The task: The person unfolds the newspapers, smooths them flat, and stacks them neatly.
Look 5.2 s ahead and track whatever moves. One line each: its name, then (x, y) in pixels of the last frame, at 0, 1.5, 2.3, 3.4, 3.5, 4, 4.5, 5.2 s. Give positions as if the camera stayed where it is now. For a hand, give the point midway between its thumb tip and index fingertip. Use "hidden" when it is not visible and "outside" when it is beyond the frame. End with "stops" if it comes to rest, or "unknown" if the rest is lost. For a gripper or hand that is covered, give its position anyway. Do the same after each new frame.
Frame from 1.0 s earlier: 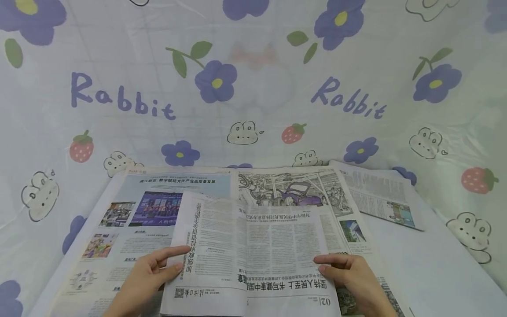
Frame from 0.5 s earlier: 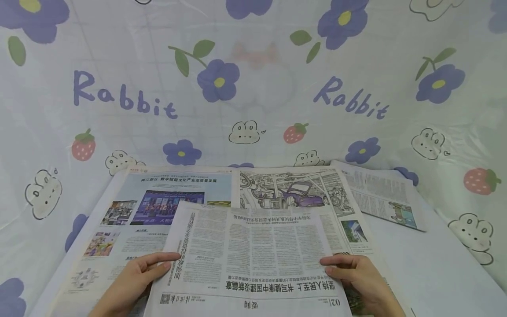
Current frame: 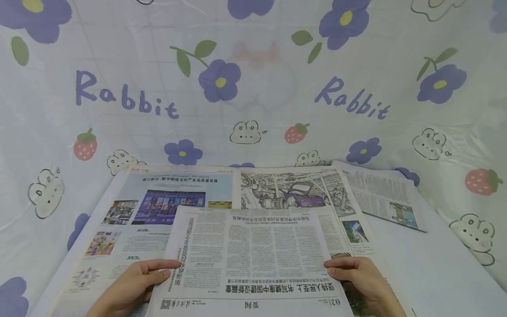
left hand: (190, 255) (180, 253) (180, 260) (182, 267) (182, 265) (179, 257) (175, 254) (175, 248)
right hand: (323, 258) (323, 257) (323, 257) (322, 258) (323, 258) (323, 250) (327, 248) (319, 253)

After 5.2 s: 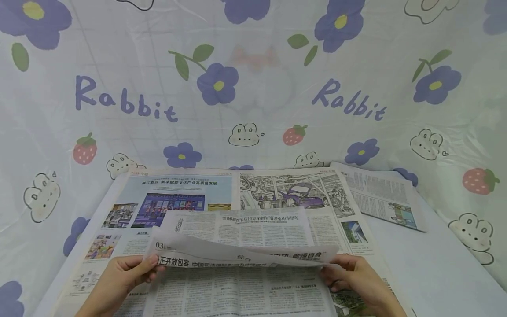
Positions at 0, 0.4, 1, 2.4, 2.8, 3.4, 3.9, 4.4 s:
newspaper with red masthead: (242, 264) (242, 264) (245, 265) (248, 266) (249, 266) (252, 265) (250, 261) (253, 260)
left hand: (175, 251) (175, 251) (176, 254) (181, 255) (181, 254) (166, 244) (168, 230) (184, 246)
right hand: (318, 254) (318, 254) (320, 254) (322, 253) (325, 257) (348, 242) (336, 224) (335, 221)

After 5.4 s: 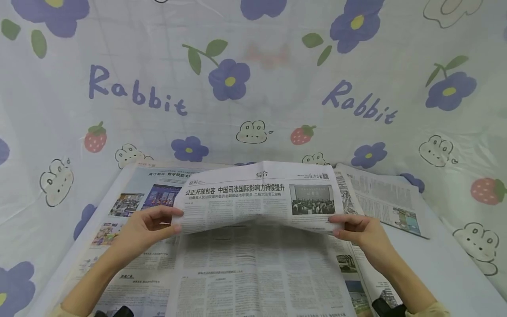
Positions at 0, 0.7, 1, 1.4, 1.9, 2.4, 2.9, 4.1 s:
newspaper with red masthead: (260, 242) (260, 230) (260, 230) (261, 238) stops
left hand: (192, 216) (207, 206) (211, 208) (210, 220) (207, 217) (205, 216) (206, 215) (253, 227)
right hand: (328, 219) (319, 201) (318, 207) (315, 214) (320, 218) (319, 218) (319, 218) (335, 235)

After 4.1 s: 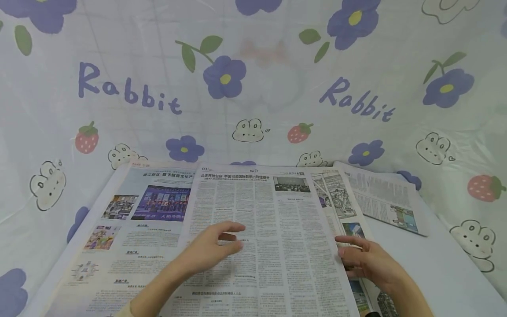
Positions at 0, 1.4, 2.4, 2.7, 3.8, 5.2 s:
newspaper with red masthead: (256, 240) (257, 243) (258, 242) (259, 242) (268, 243) (277, 242)
left hand: (250, 228) (323, 243) (318, 255) (317, 258) (318, 251) (292, 237)
right hand: (333, 235) (324, 240) (326, 246) (324, 249) (335, 248) (336, 247)

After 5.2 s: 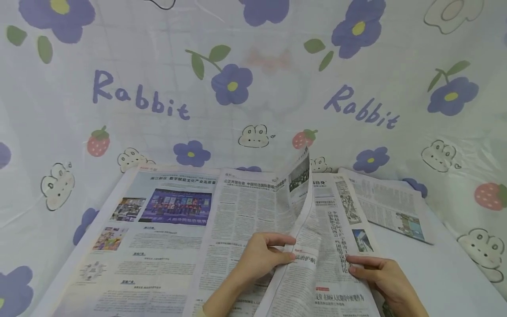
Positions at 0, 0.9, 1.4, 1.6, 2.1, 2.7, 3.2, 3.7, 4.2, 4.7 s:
newspaper with red masthead: (281, 247) (282, 245) (276, 245) (275, 244) (266, 245) (256, 245) (237, 246) (214, 244) (218, 243) (221, 243)
left hand: (297, 241) (243, 232) (214, 238) (209, 237) (196, 231) (180, 227) (150, 230) (112, 234) (95, 242) (87, 242)
right hand: (342, 253) (343, 254) (342, 254) (342, 254) (345, 254) (346, 253) (345, 251) (344, 255) (356, 253) (360, 252)

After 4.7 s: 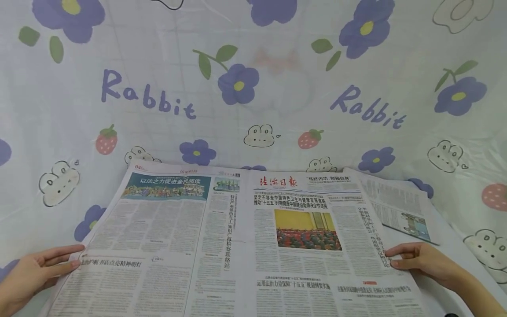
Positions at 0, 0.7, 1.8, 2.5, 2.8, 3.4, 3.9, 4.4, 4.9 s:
right hand: (380, 250) (383, 250) (385, 250) (402, 246) (417, 239) (426, 236) (426, 232) (425, 228) (410, 224)

